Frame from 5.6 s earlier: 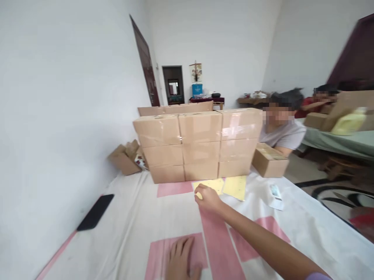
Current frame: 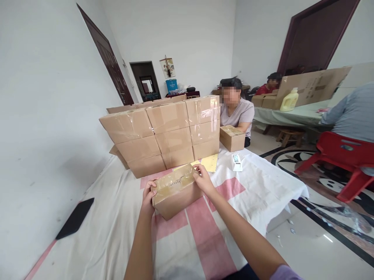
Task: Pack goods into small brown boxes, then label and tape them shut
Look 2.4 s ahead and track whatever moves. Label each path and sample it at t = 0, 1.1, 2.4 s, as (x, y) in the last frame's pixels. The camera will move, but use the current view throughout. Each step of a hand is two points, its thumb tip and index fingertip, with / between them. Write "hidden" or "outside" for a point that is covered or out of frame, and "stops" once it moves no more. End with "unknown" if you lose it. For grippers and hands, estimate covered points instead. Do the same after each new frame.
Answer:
small brown cardboard box: (177, 191) (178, 189) (190, 175)
left hand: (156, 192)/(155, 188) (178, 200)/(174, 184) (243, 168)/(232, 153)
right hand: (195, 176)/(192, 169) (245, 153)/(244, 153) (240, 151)/(239, 153)

